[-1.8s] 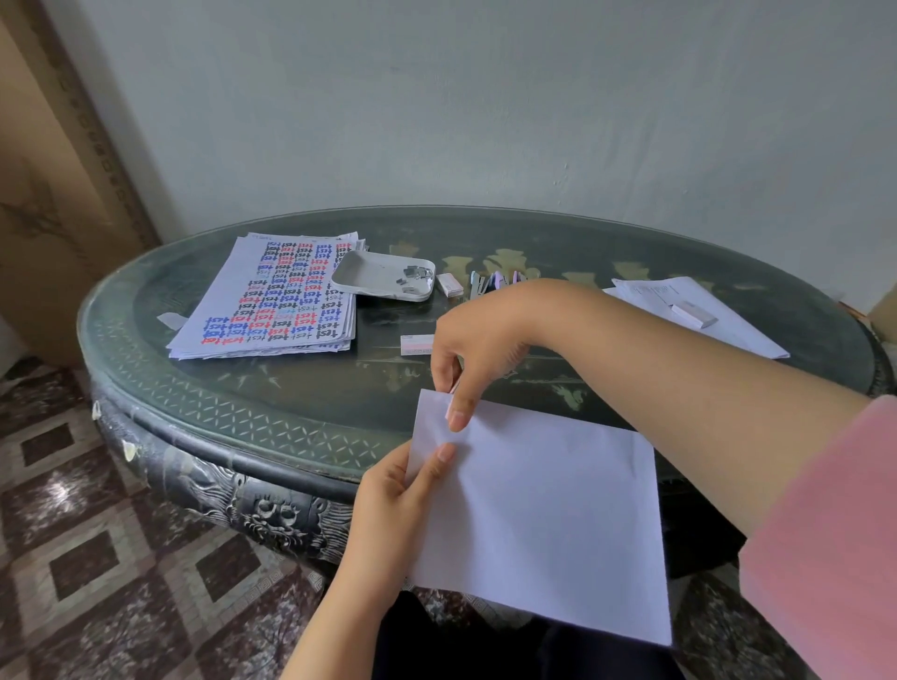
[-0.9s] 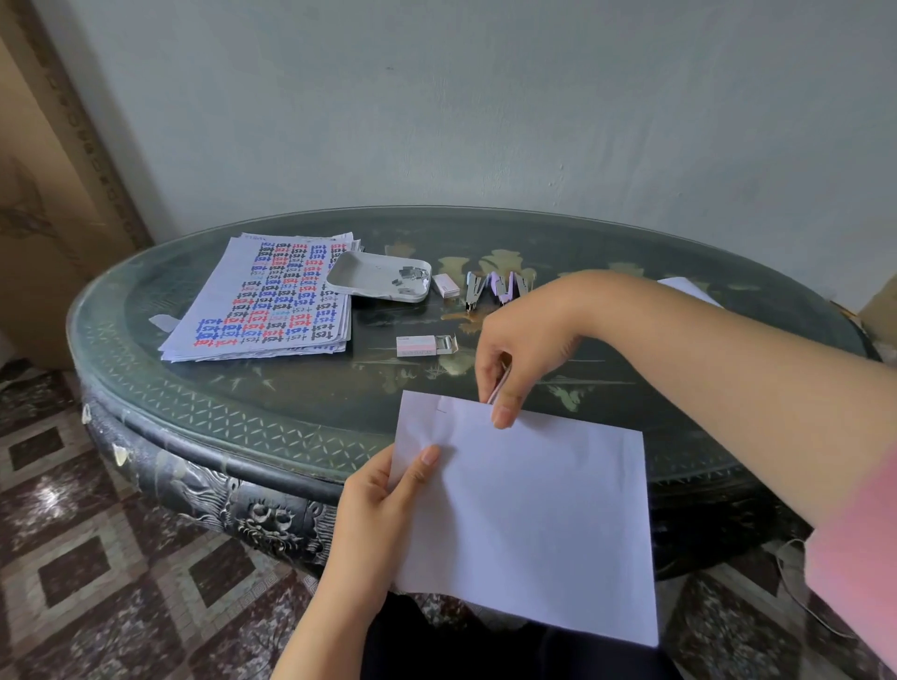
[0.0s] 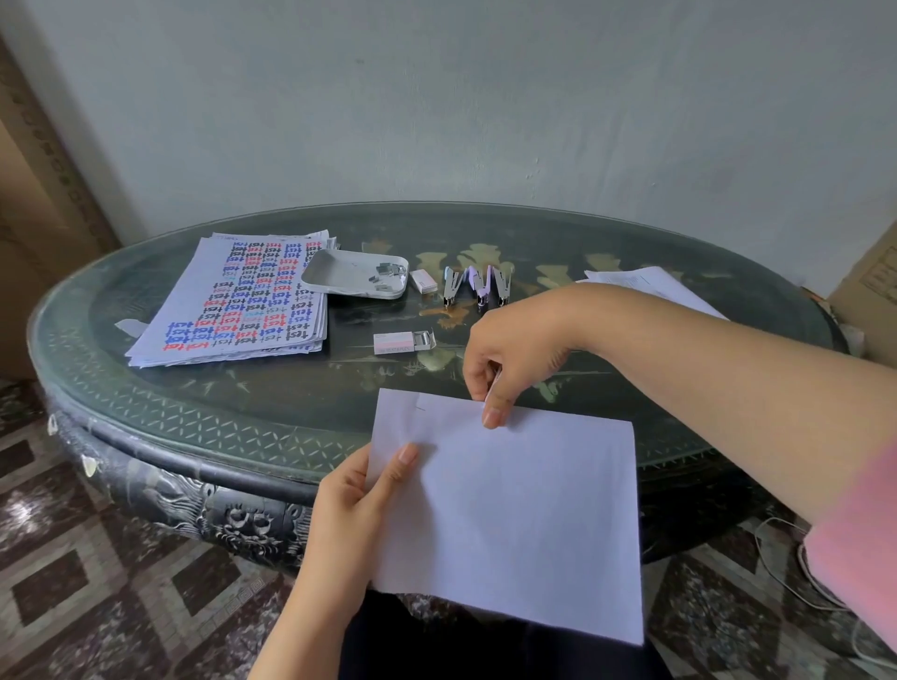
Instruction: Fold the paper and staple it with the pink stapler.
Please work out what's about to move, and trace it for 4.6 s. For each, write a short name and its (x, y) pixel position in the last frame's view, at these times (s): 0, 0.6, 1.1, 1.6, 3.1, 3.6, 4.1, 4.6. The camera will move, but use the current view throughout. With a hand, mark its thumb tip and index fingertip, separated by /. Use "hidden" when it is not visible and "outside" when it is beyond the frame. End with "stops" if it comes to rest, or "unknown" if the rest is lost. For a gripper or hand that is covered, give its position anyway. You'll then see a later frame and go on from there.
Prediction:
folded white paper: (507, 510) (484, 503) (478, 502) (478, 499) (469, 444) (696, 340) (750, 326) (692, 307)
pink stapler: (491, 391) (553, 387) (566, 395) (560, 391) (550, 363) (559, 389) hidden hidden
small closed pink staple box: (666, 302) (666, 302) (666, 302) (666, 302) (666, 302) (656, 290) (647, 279) (639, 271)
left hand: (415, 456)/(429, 450) (400, 456)/(415, 444) (402, 452)/(413, 450) (398, 457)/(412, 452) (416, 390)/(418, 401) (604, 297)/(588, 286) (677, 311)/(644, 286) (658, 273)/(627, 261)
right hand: (475, 427)/(485, 417) (544, 432)/(536, 419) (564, 443)/(560, 430) (561, 438)/(564, 420) (606, 335)/(552, 363) (782, 358)/(773, 341) (829, 344)/(821, 330) (772, 320)/(755, 311)

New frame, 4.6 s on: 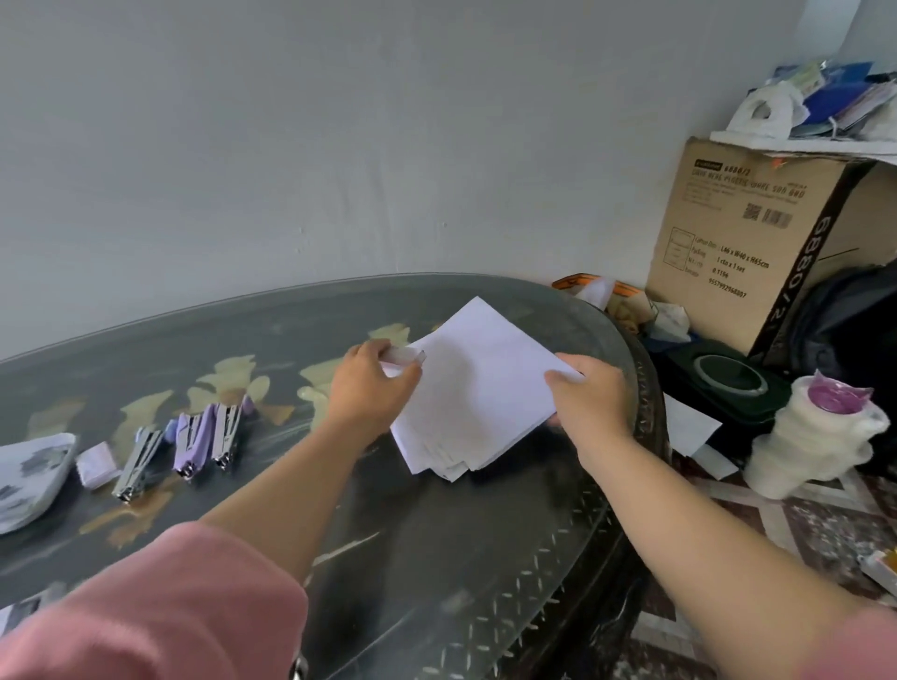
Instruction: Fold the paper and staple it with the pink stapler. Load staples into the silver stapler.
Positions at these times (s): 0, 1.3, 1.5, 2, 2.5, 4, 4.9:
folded white paper: (479, 381) (230, 470) stops
pink stapler: hidden (250, 534) (277, 438) (273, 413) (265, 407) (85, 528) hidden
silver and lilac stapler: (227, 433) (227, 433) (227, 433) (227, 433) (227, 433) outside outside
small closed pink staple box: (401, 358) hidden hidden hidden hidden hidden (344, 441)
left hand: (419, 358)/(389, 345) outside outside outside outside outside outside
right hand: (562, 378)/(543, 371) (231, 555)/(266, 542) (256, 452)/(293, 449) (248, 421)/(294, 404) (213, 451)/(254, 442) outside (235, 658)/outside

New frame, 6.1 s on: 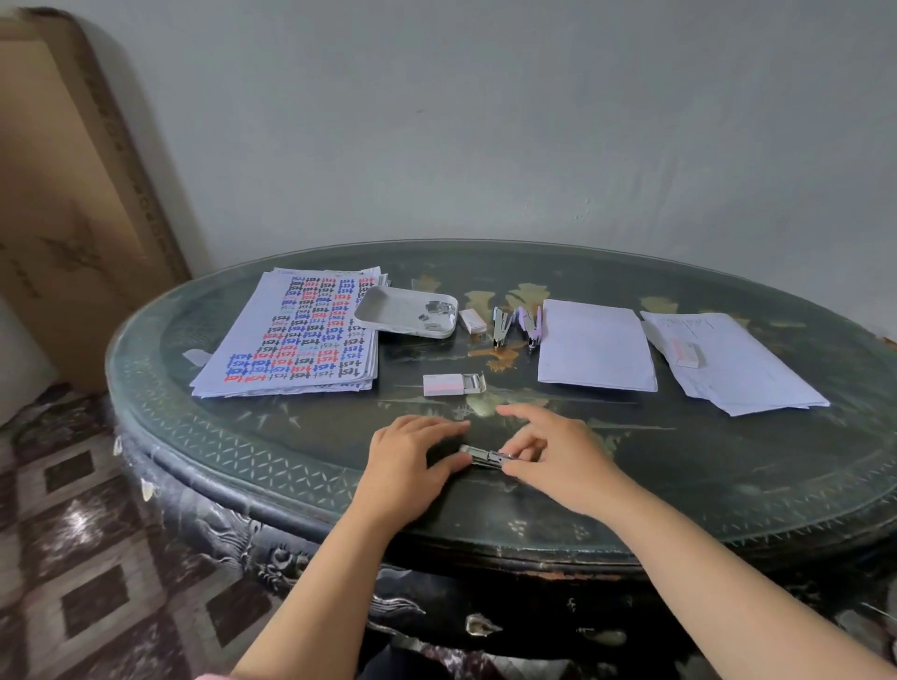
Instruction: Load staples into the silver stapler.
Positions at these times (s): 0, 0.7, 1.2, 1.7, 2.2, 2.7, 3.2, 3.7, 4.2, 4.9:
silver and lilac stapler: (484, 457) (500, 466) (500, 468) (494, 466) (494, 467) (503, 469) (502, 469) (501, 471) (508, 472) (515, 479)
left hand: (470, 457)/(470, 426) (479, 463)/(479, 453) (480, 465)/(479, 452) (487, 468)/(481, 451) (485, 468)/(479, 452) (485, 467)/(481, 453) (484, 470)/(480, 454) (486, 474)/(481, 461) (498, 472)/(486, 464) (494, 479)/(486, 468)
right hand: (504, 468)/(493, 411) (510, 475)/(483, 467) (512, 481)/(499, 469) (492, 462)/(504, 467) (503, 465)/(510, 461) (521, 458)/(521, 473) (511, 460)/(526, 470) (524, 467)/(526, 470) (524, 464)/(529, 451) (541, 473)/(503, 473)

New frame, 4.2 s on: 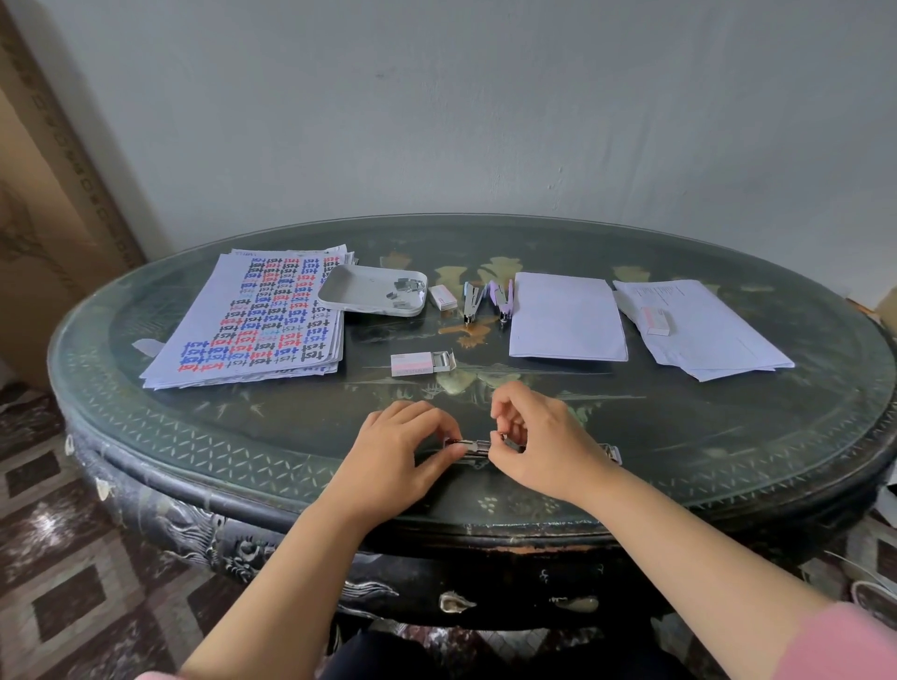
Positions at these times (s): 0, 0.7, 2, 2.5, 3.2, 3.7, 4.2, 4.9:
right hand: (494, 440)/(498, 427) (511, 448)/(473, 450) (509, 444)/(488, 456) (517, 442)/(513, 453) (494, 440)/(462, 446) (480, 449)/(451, 451) (488, 454)/(467, 456) (493, 452)/(502, 450)

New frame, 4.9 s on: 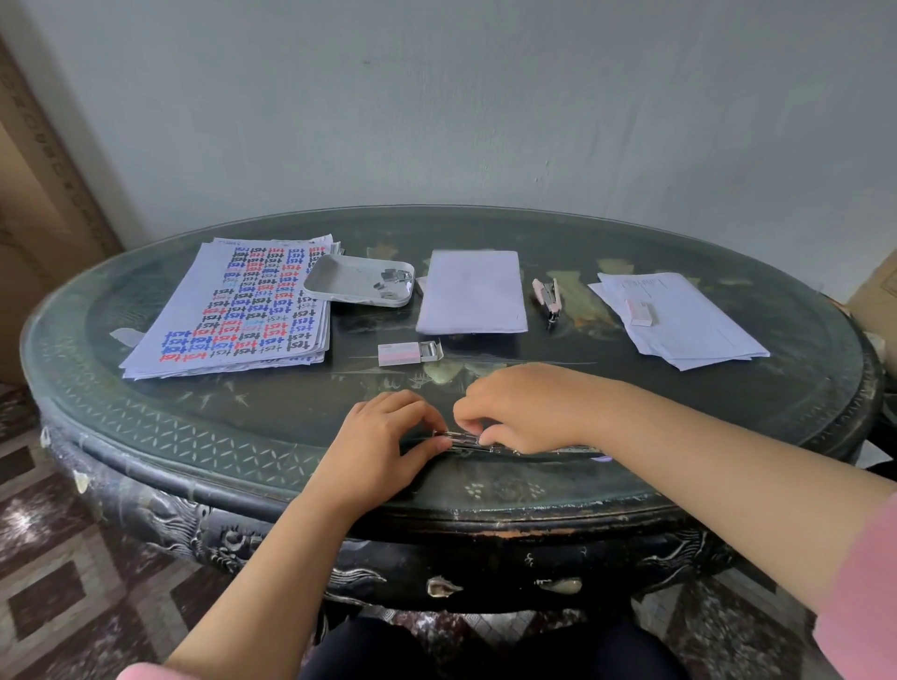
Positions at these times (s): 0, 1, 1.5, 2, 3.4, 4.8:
silver and lilac stapler: (469, 442) (506, 443) (512, 453) stops
left hand: (450, 444)/(442, 434) (444, 431)/(438, 420) (294, 330)/(283, 305) (297, 338)/(284, 310) (391, 358)/(394, 339) (391, 357)/(394, 339)
right hand: (479, 439)/(488, 437) (481, 396)/(480, 397) (401, 293)/(410, 296) (362, 292)/(374, 294) (429, 350)/(438, 360) (443, 347)/(435, 340)

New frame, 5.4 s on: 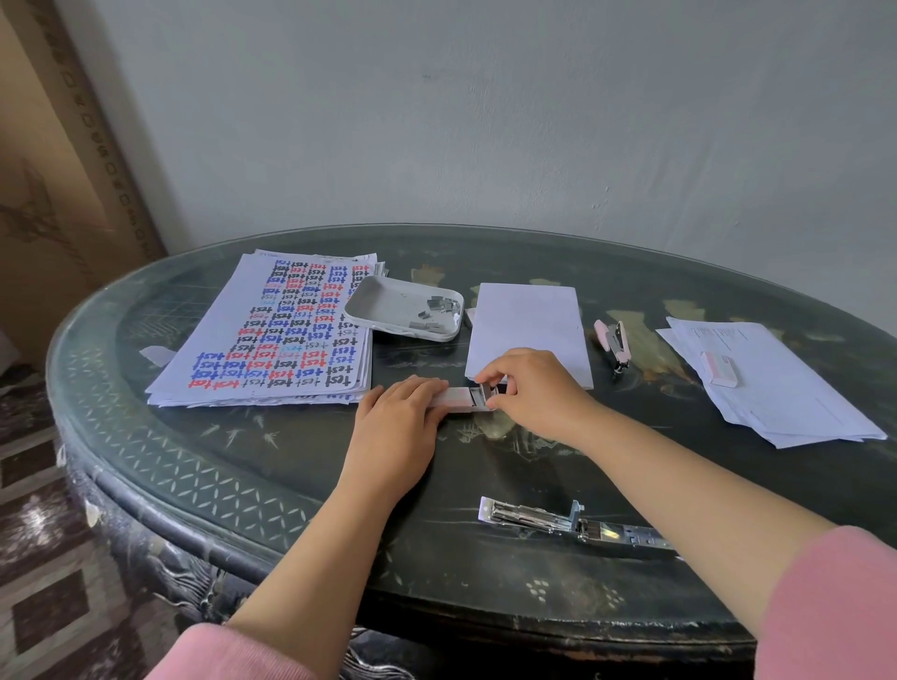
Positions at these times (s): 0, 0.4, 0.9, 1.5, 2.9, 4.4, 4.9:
silver and lilac stapler: (575, 526) (575, 526) (575, 526) (521, 507) (524, 505) (560, 512) (529, 501)
left hand: (441, 404)/(443, 381) (442, 403)/(443, 381) (446, 409)/(443, 370) (508, 520)/(502, 498) stops
right hand: (487, 402)/(473, 379) (488, 401)/(476, 379) (513, 408)/(506, 400) (552, 527)/(528, 471) (551, 536)/(536, 494) (613, 558)/(611, 516) (570, 538)/(559, 510)

